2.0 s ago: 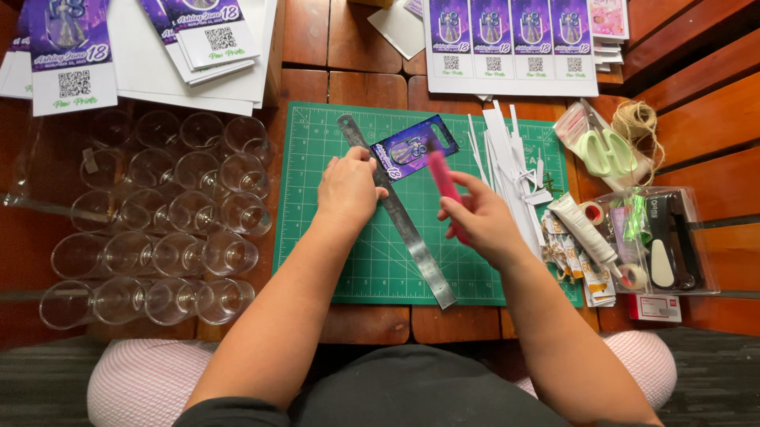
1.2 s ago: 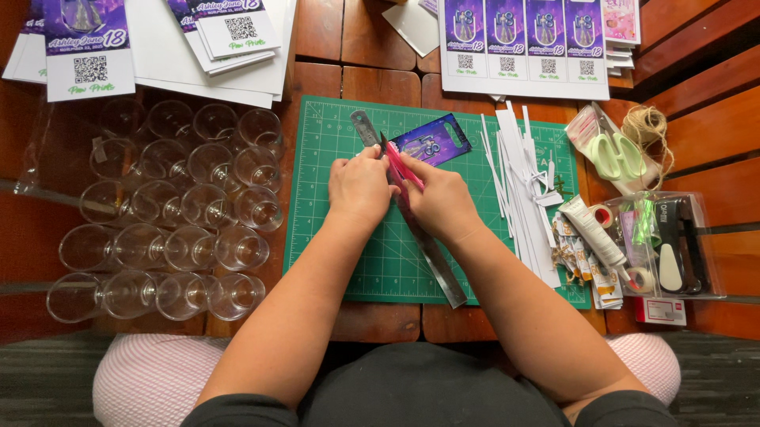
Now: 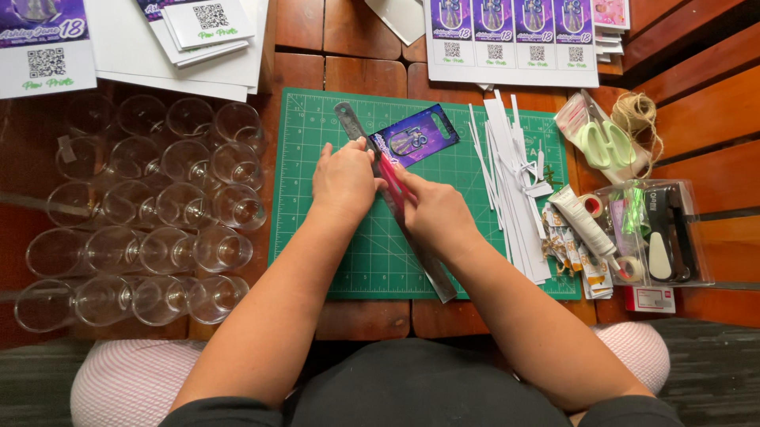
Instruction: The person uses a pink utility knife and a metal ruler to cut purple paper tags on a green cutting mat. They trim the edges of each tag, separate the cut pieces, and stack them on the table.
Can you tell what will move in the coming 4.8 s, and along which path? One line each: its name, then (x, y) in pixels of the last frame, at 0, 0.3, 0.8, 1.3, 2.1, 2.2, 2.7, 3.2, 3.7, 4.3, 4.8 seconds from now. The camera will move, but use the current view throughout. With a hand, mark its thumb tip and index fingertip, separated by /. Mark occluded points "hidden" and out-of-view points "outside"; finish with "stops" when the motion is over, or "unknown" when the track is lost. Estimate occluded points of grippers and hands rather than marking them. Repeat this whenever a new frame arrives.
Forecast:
pink utility knife: (394, 180) (408, 206) (434, 214) (426, 219) (480, 198) (483, 201) (485, 200) (495, 200) (510, 204) (417, 231) (419, 231)
metal ruler: (395, 204) (394, 203) (394, 200) (385, 194) (446, 168) (451, 171) (451, 162) (462, 154) (475, 161) (379, 201) (379, 209)
purple paper tag with QR code: (407, 141) (407, 141) (407, 141) (403, 141) (446, 120) stops
purple paper tag with QR code: (40, 24) (40, 24) (40, 24) (40, 24) (40, 24) (40, 24) (36, 3) outside (389, 154) stops
left hand: (383, 183)/(372, 151) (384, 181)/(371, 150) (384, 184)/(370, 153) (374, 186)/(342, 138) (396, 147)/(379, 122) (392, 114)/(380, 92) (115, 30)/(2, 2) outside (375, 203)/(368, 150) (354, 177)/(345, 153) (371, 196)/(355, 163)
right hand: (408, 200)/(394, 172) (422, 222)/(408, 195) (411, 268)/(437, 237) (420, 261)/(432, 243) (454, 235)/(466, 219) (459, 236)/(470, 221) (457, 234)/(465, 220) (464, 234)/(474, 218) (479, 239)/(496, 216) (406, 271)/(418, 246) (408, 274)/(421, 260)

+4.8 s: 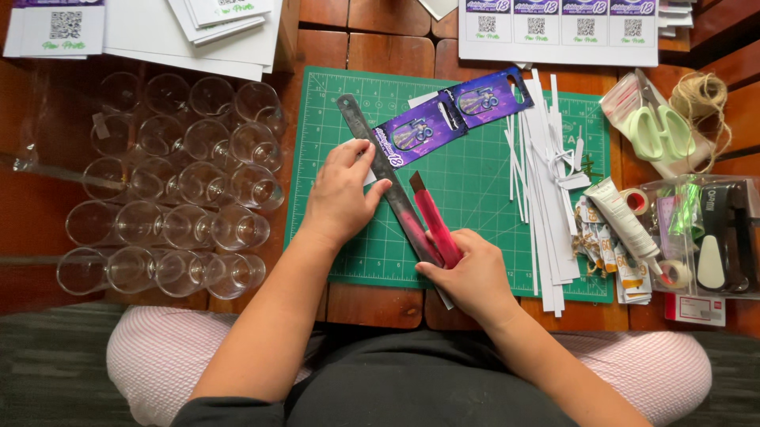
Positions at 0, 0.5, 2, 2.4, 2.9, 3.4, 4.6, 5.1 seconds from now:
pink utility knife: (435, 223) (442, 227) (447, 227) (445, 228) (444, 229) (445, 229) (395, 148) (385, 161)
right hand: (421, 267)/(435, 253) (422, 278)/(427, 238) (430, 274)/(430, 235) (429, 274)/(430, 236) (429, 273)/(431, 238) (430, 273)/(431, 237) (397, 178)/(394, 130) (388, 184)/(381, 147)

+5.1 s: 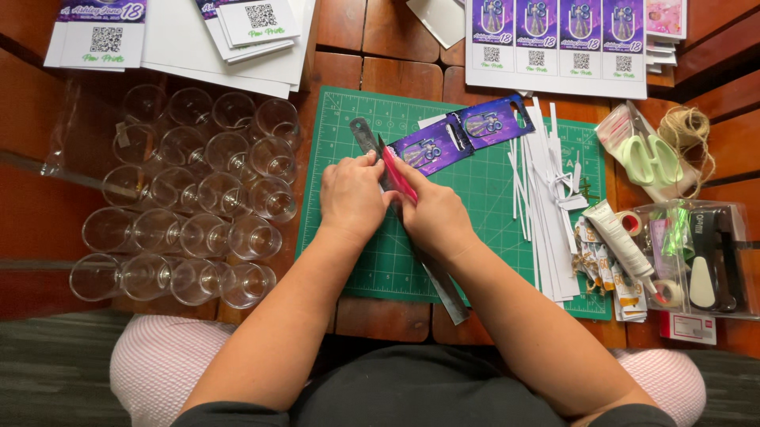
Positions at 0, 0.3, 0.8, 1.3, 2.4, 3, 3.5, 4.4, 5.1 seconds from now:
pink utility knife: (398, 177) (399, 177) (411, 200) (432, 222) (424, 217) (424, 216) (422, 215) (450, 221) (449, 232)
metal ruler: (405, 219) (405, 219) (406, 220) (409, 220) (408, 220) (407, 219) (407, 219) (408, 218) (419, 206)
left hand: (392, 195)/(384, 163) (392, 195)/(385, 164) (393, 194)/(383, 163) (396, 194)/(382, 162) (395, 195)/(383, 164) (396, 195)/(383, 164) (396, 194)/(385, 163) (396, 196)/(386, 166) (360, 179)/(345, 146)
right hand: (400, 199)/(394, 164) (401, 199)/(394, 166) (426, 223)/(409, 188) (441, 245)/(427, 206) (428, 237)/(416, 199) (428, 234)/(418, 195) (430, 236)/(418, 199) (456, 250)/(455, 207) (437, 273)/(452, 264)

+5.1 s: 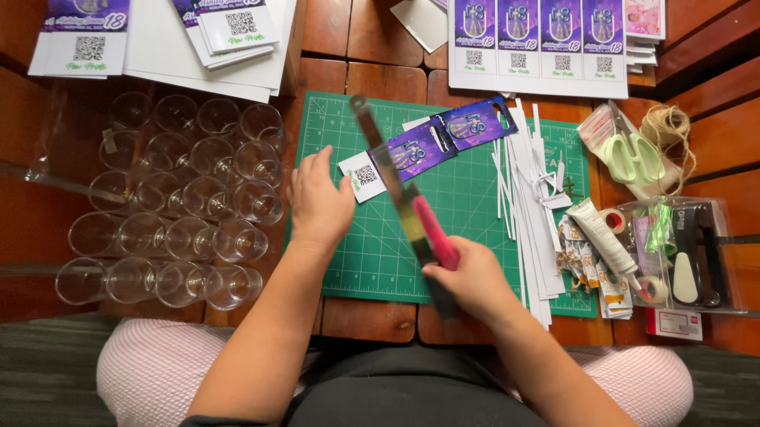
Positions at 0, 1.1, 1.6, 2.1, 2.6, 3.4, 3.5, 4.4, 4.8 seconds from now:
pink utility knife: (433, 231) (565, 228) (544, 218) (543, 220) (552, 222) (440, 235) stops
metal ruler: (404, 206) (550, 181) (530, 163) (528, 166) (541, 156) (408, 218) stops
purple paper tag with QR code: (400, 159) (454, 111) stops
purple paper tag with QR code: (91, 19) (91, 19) (79, 6) outside (408, 145) (411, 150) (411, 147) stops
left hand: (344, 180)/(329, 149) (434, 107)/(415, 76) (131, 38)/(55, 21) (64, 5)/outside (394, 182)/(383, 158) (379, 189)/(377, 164) (380, 189)/(384, 165) (388, 178)/(377, 155) (385, 177)/(378, 154)
right hand: (422, 273)/(437, 263) (525, 254)/(540, 235) (505, 245)/(520, 222) (506, 248)/(520, 226) (500, 254)/(532, 221) (432, 277)/(443, 253) (436, 278)/(442, 252) (434, 274)/(439, 248) (433, 272)/(441, 255)

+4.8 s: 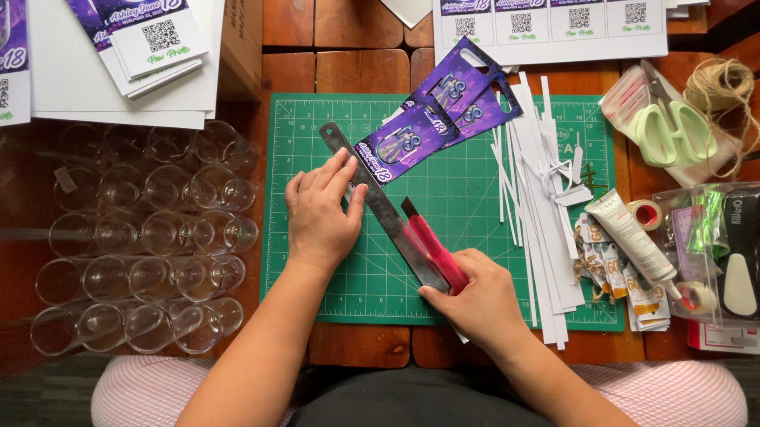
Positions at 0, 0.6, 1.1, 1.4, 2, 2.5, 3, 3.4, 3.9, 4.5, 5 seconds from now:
pink utility knife: (433, 247) (433, 248) (434, 246) (435, 245) (435, 245) (443, 242) (376, 170) (372, 175) (373, 180) (403, 218) (433, 225)
right hand: (426, 290)/(435, 270) (427, 291)/(440, 278) (427, 290)/(434, 270) (428, 291)/(434, 266) (426, 289)/(431, 262) (435, 283)/(445, 269) (386, 199)/(378, 160) (380, 197)/(369, 161) (387, 202)/(369, 166) (420, 243)/(402, 206) (418, 278)/(435, 241)

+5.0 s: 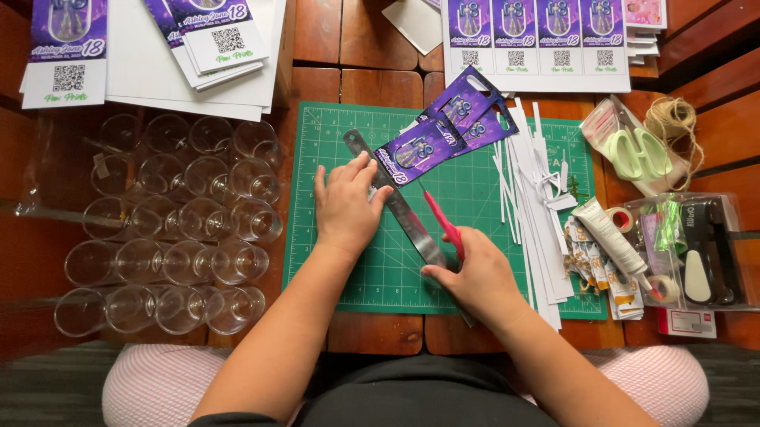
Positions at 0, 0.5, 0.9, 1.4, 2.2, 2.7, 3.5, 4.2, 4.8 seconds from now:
pink utility knife: (444, 224) (437, 226) (553, 209) (583, 208) (575, 206) (534, 220) (434, 241) (452, 241) (450, 241)
metal ruler: (410, 223) (411, 225) (518, 185) (544, 177) (535, 161) (489, 193) (408, 231) (413, 241) (412, 241)
purple paper tag with QR code: (410, 154) (409, 156) (415, 123) (408, 116) stops
purple paper tag with QR code: (68, 40) (68, 40) (68, 40) (68, 40) (90, 12) (421, 168) (407, 172) stops
left hand: (390, 189)/(374, 164) (379, 202)/(344, 170) (377, 155)/(356, 144) (253, 46)/(200, 14) (137, 73)/(54, 49) (403, 212)/(383, 173) (386, 214)/(380, 195) (390, 217)/(374, 193) (390, 214)/(374, 188)
right hand: (431, 272)/(445, 239) (427, 271)/(441, 254) (518, 245)/(533, 233) (538, 239)/(554, 226) (527, 242)/(536, 217) (489, 263)/(506, 233) (431, 282)/(441, 250) (441, 296)/(440, 263) (437, 291)/(439, 260)

